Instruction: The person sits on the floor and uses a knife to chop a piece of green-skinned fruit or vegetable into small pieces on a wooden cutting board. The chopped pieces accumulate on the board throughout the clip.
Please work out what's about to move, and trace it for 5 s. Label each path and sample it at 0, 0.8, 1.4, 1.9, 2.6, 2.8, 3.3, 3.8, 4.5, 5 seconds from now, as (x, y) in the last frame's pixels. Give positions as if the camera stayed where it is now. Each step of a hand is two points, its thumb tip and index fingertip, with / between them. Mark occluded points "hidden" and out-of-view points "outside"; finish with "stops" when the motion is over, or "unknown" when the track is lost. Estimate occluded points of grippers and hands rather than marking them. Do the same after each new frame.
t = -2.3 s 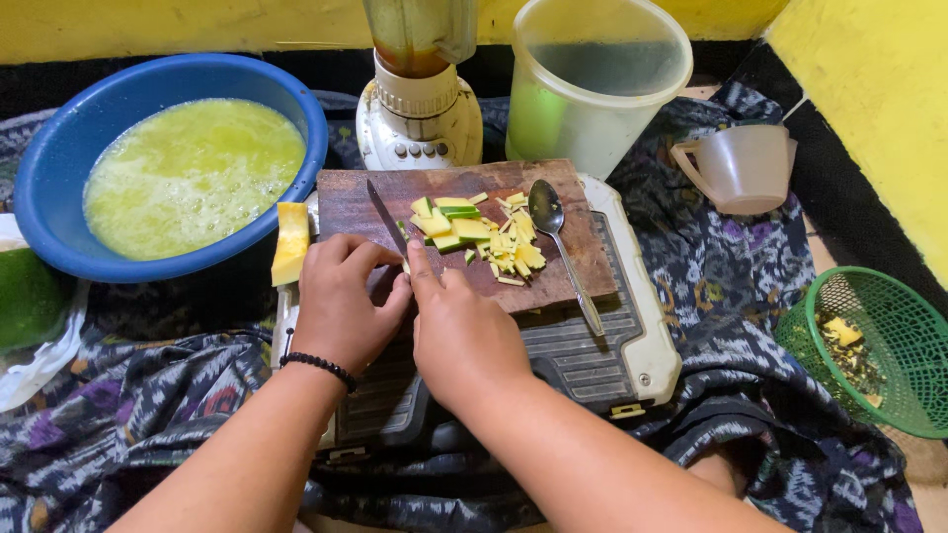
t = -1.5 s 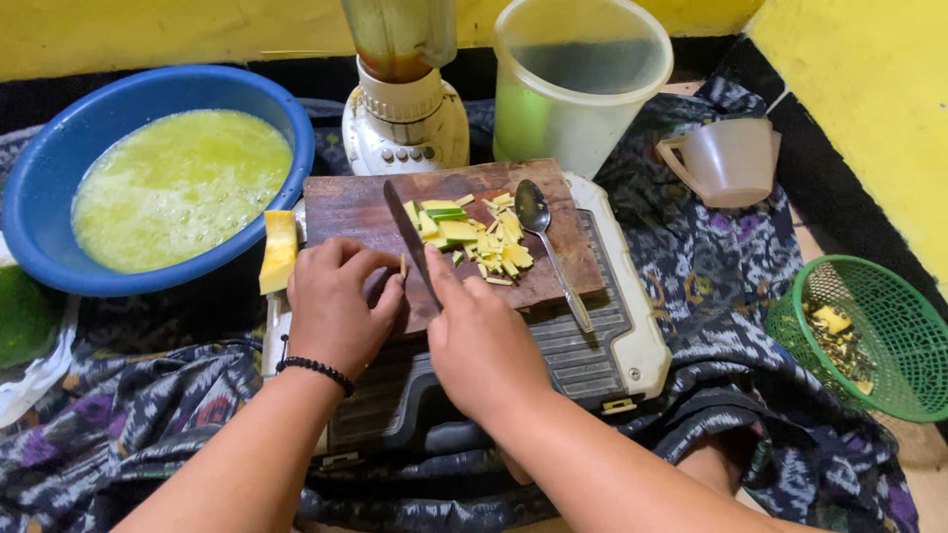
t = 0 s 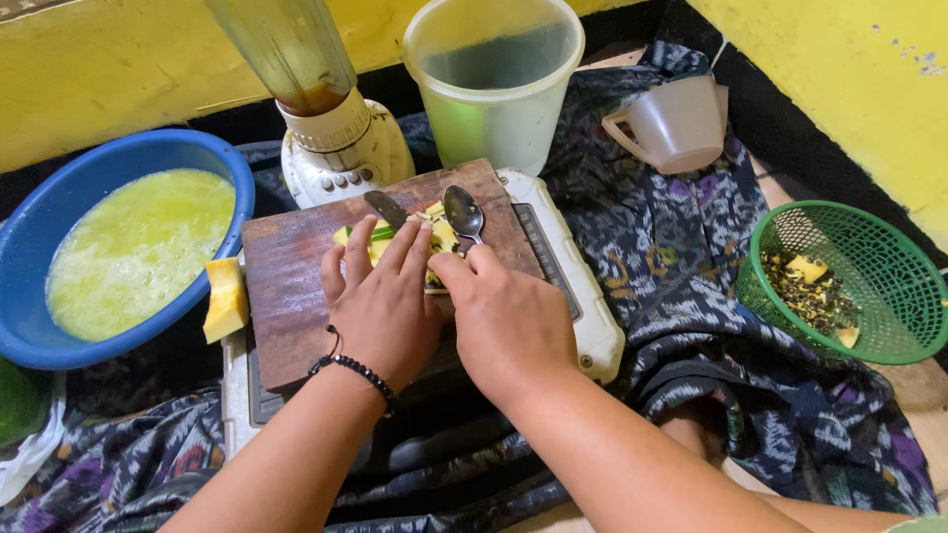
kitchen knife: (397, 215) (412, 257) (438, 205) (407, 225) (367, 255) (340, 262) (319, 282) (313, 270) (316, 264) (319, 263)
green-skinned squash slice: hidden hidden hidden (353, 251) (344, 273) (342, 280) (335, 297) (345, 290) stops
pile of chopped yellow squash strips: (438, 234) (434, 231) (437, 255) stops
left hand: (421, 299)/(420, 228) (425, 292)/(389, 207) (408, 294)/(373, 214) (373, 255)/(350, 223) (329, 275)/(341, 254) (324, 290)/(339, 276) (322, 308)/(323, 297) (335, 300)/(329, 291) stops
right hand: (466, 291)/(439, 264) (461, 288)/(445, 253) (477, 287)/(472, 240) (446, 298)/(441, 254) (406, 315)/(401, 267) (387, 325)/(375, 276) (371, 337)/(352, 279) (376, 343)/(349, 295) (375, 331)/(349, 285) (378, 345)/(357, 292)

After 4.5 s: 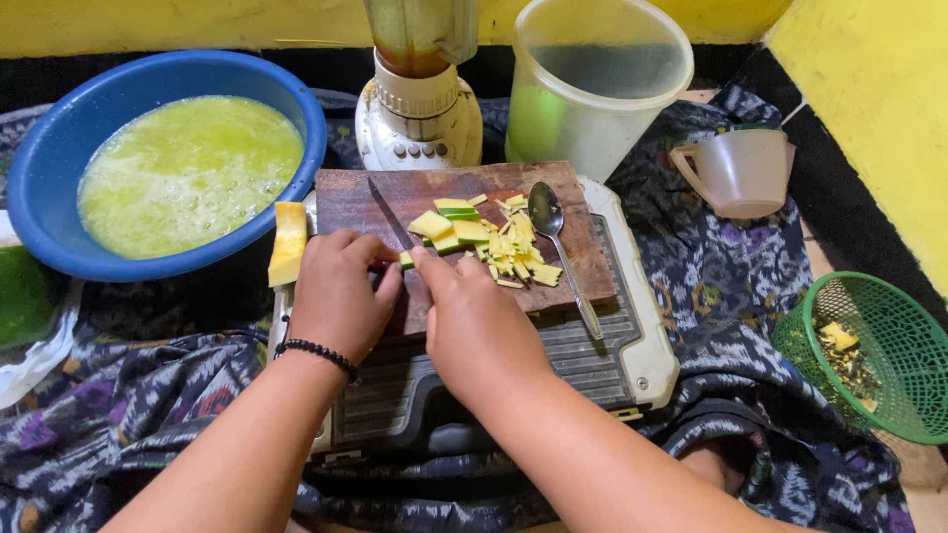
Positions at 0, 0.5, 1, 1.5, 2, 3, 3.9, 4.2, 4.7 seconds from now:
kitchen knife: (394, 225) (393, 225) (392, 228) (390, 225) (387, 218) (389, 227) (495, 199) (466, 210) (407, 225)
green-skinned squash slice: (431, 225) (431, 225) (431, 225) (431, 225) (431, 225) (431, 225) (456, 231) (403, 246) (397, 258)
left hand: (394, 271)/(387, 262) (393, 270)/(390, 262) (393, 267)/(385, 264) (390, 267)/(386, 262) (389, 270)/(385, 265) (391, 272)/(387, 266) (432, 250)/(439, 227) (400, 251)/(409, 239) (402, 273)/(394, 244)
right hand: (440, 306)/(420, 253) (436, 320)/(422, 263) (434, 322)/(419, 265) (430, 308)/(415, 252) (428, 301)/(410, 244) (427, 317)/(412, 258) (515, 283)/(513, 214) (493, 298)/(484, 233) (446, 311)/(431, 258)

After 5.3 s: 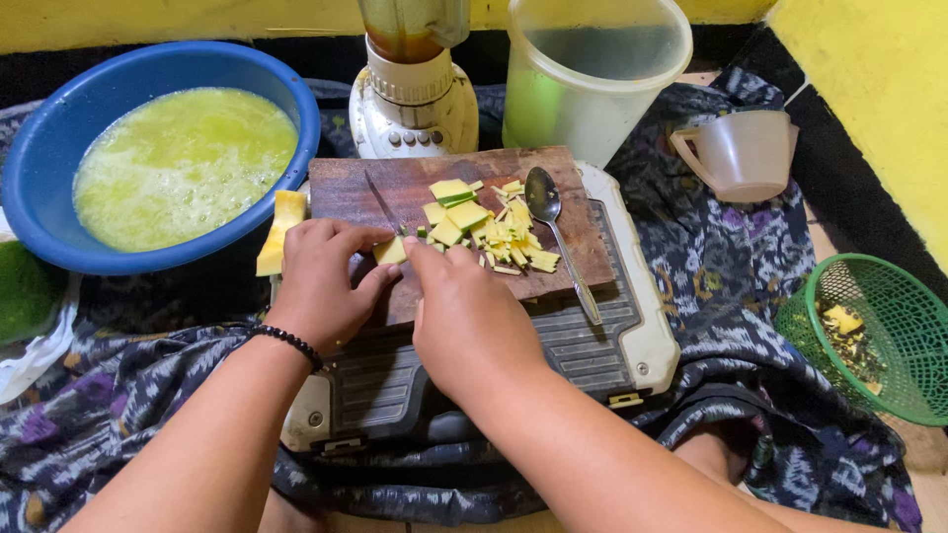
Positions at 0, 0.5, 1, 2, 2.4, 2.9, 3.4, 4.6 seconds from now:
left hand: (394, 272)/(385, 238) (397, 271)/(382, 241) (375, 264)/(385, 244) (380, 265)/(387, 245) (383, 266)/(389, 245) (385, 265)/(387, 244) stops

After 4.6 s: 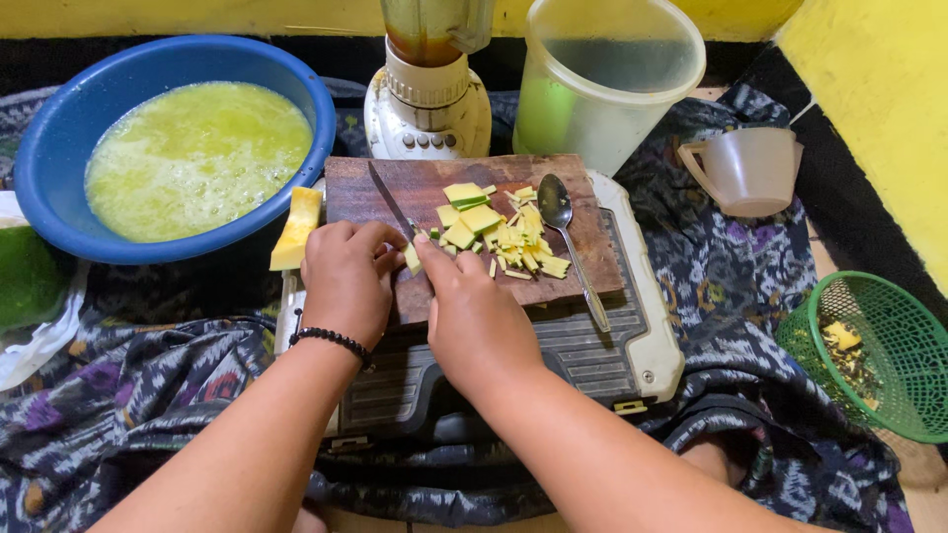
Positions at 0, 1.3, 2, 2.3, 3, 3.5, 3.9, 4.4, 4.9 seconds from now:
kitchen knife: (393, 204) (389, 206) (387, 202) (392, 209) (387, 213) (455, 202) (514, 204) (528, 200) (506, 192)
pile of chopped yellow squash strips: (520, 240) (520, 240) (520, 240) (520, 240) (520, 240) (520, 240) (520, 240) (536, 243) (549, 220)
left hand: (399, 257)/(399, 246) (397, 257)/(397, 247) (401, 258)/(394, 247) (401, 257)/(394, 249) (402, 259)/(391, 254) (401, 261)/(399, 227) (418, 262)/(434, 240) (463, 250)/(455, 219) (493, 194)/(496, 207)
right hand: (439, 303)/(425, 243) (436, 297)/(418, 241) (432, 287)/(414, 233) (434, 295)/(417, 241) (433, 306)/(415, 245) (478, 279)/(481, 205) (529, 281)/(538, 213) (544, 272)/(559, 204) (550, 296)/(547, 212)

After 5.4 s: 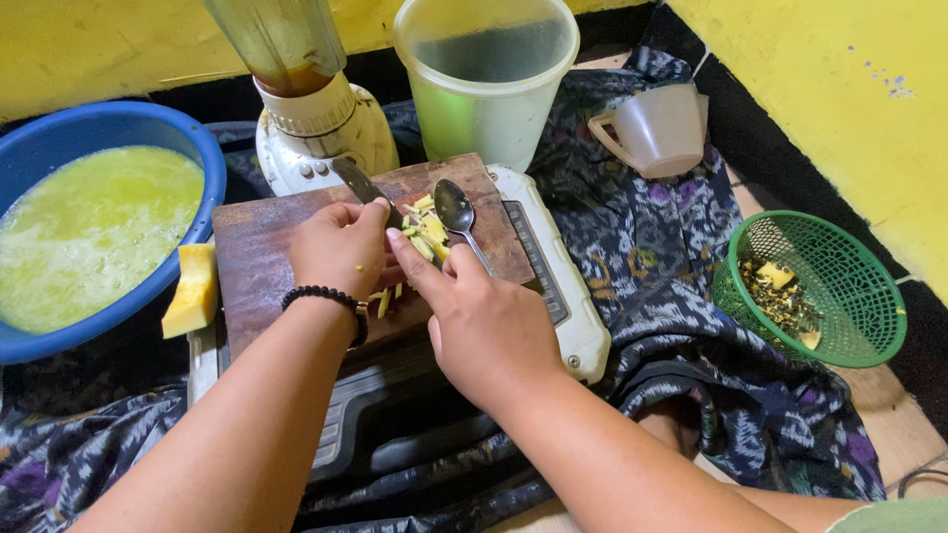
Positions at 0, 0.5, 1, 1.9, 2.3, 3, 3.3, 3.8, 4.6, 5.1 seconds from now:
kitchen knife: (376, 201) (391, 224) (407, 222) (429, 222) (417, 226) (341, 244) (314, 267) (321, 239) stops
green-skinned squash slice: hidden hidden hidden (346, 241) (358, 245) (289, 250) (286, 257) (344, 277) stops
pile of chopped yellow squash strips: (425, 234) (420, 223) (425, 222) (412, 253) stops
left hand: (380, 202)/(384, 221) (376, 206)/(386, 221) (393, 199)/(403, 219) (339, 247)/(339, 224) (371, 240)/(356, 235) (272, 251)/(266, 244) (266, 257)/(266, 250) (326, 272)/(319, 261) (324, 288)/(325, 268) (321, 286)/(326, 267)
right hand: (441, 314)/(394, 239) (446, 306)/(443, 225) (456, 312)/(457, 232) (450, 279)/(460, 223) (441, 285)/(450, 227) (393, 335)/(369, 270) (370, 353)/(341, 286) (382, 320)/(351, 259) (372, 330)/(344, 270) (367, 333)/(340, 269)

